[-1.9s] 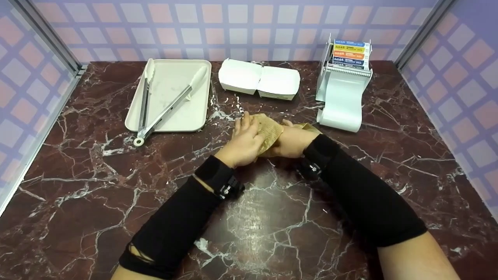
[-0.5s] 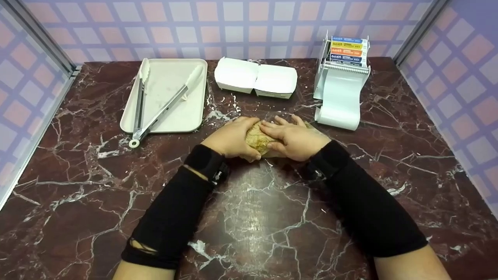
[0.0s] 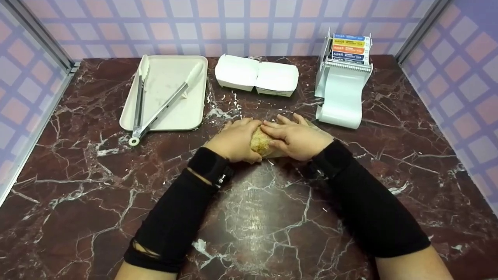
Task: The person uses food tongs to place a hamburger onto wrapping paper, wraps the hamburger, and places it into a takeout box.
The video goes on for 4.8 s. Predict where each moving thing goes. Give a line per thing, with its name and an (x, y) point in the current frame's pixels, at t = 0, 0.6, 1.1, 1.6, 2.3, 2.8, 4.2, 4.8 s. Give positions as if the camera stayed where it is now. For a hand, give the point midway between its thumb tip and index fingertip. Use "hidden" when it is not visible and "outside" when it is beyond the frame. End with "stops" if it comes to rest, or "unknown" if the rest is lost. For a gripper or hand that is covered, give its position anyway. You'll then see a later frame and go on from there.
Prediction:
hamburger in brown wrapping paper: (262, 140) (266, 140) (267, 140) (266, 139) (266, 138) (263, 138) (256, 141) (253, 144)
left hand: (259, 138) (253, 138) (252, 138) (252, 138) (252, 136) (252, 136) (260, 134) (244, 135)
right hand: (261, 132) (284, 119) (294, 120) (299, 116) (297, 101) (284, 102) (252, 130) (251, 132)

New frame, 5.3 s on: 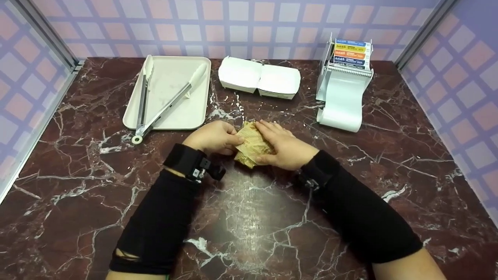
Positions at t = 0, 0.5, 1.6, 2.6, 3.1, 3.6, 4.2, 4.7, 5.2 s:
left hand: (238, 141) (237, 143) (252, 139) (266, 156) (272, 161) unknown
right hand: (253, 137) (252, 141) (250, 141) (256, 140) (271, 124) (361, 90) (349, 101) (346, 91) (343, 94)

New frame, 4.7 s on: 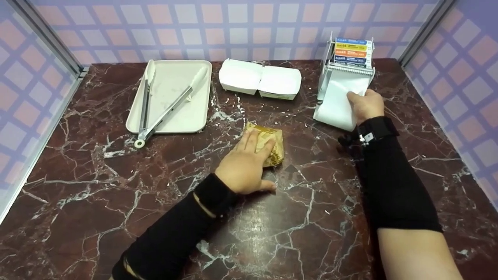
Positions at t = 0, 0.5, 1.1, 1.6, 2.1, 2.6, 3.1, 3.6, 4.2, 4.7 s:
dark narrow label sticker: (350, 60) (350, 60) (350, 60) (350, 60) (350, 60) (350, 60) (350, 60) (344, 65) (353, 57) (366, 53)
right hand: (347, 91) (345, 93) (348, 96) (350, 98) (348, 102) (347, 104) (355, 88) (344, 62) (351, 56) (364, 49)

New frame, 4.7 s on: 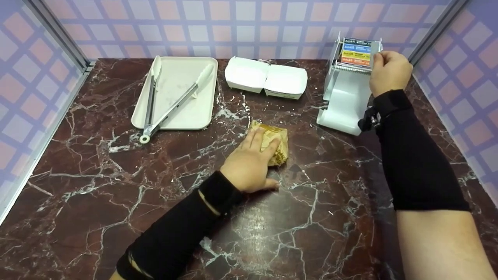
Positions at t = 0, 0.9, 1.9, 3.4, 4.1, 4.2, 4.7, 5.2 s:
dark narrow label sticker: (375, 56) (307, 90) (265, 117) (245, 128) (247, 134) stops
right hand: (372, 51) (308, 82) (267, 109) (251, 126) (249, 131) (249, 131) (250, 130) (262, 134)

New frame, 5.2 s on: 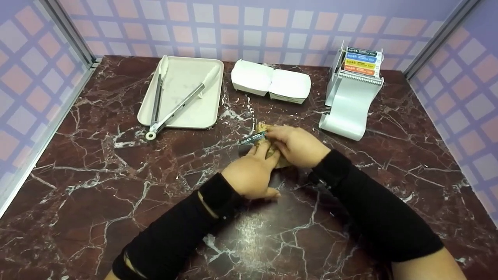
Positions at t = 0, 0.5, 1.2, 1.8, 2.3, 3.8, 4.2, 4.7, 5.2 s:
hamburger in brown wrapping paper: (272, 148) (270, 149) (266, 148) (267, 148) (267, 148) (269, 145) (276, 144) (291, 140) (292, 141)
dark narrow label sticker: (254, 138) (254, 138) (255, 136) (255, 141) (259, 138) (262, 135) (271, 134) (285, 130) (287, 131)
left hand: (277, 168) (272, 160) (247, 132) (245, 143) (251, 144) (263, 139) (261, 129) (248, 95) (253, 88)
right hand: (267, 135) (266, 144) (265, 145) unknown

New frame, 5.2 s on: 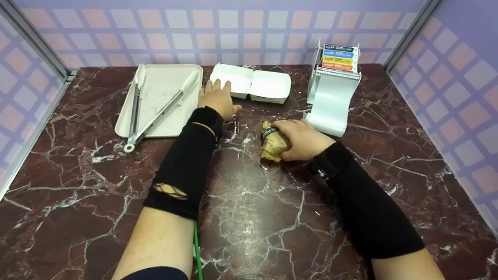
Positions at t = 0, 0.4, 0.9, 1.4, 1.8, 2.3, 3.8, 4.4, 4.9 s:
hamburger in brown wrapping paper: (275, 142) (276, 143) (280, 144) (281, 144) (283, 143) (285, 142) (286, 140) (290, 131) (261, 124)
white clamshell takeout box: (251, 84) (250, 84) (254, 92) (245, 102) (243, 111) (241, 114) (247, 126) (248, 126) (251, 125)
dark narrow label sticker: (268, 133) (270, 133) (273, 134) (275, 134) (278, 133) (280, 132) (283, 129) (287, 120) (259, 113)
left hand: (232, 91) (233, 96) (240, 108) (252, 133) (244, 131) (219, 144) (224, 160) (228, 161) (234, 156)
right hand: (274, 137) (275, 138) (277, 139) (279, 140) (282, 138) (283, 138) (285, 136) (287, 128) (259, 121)

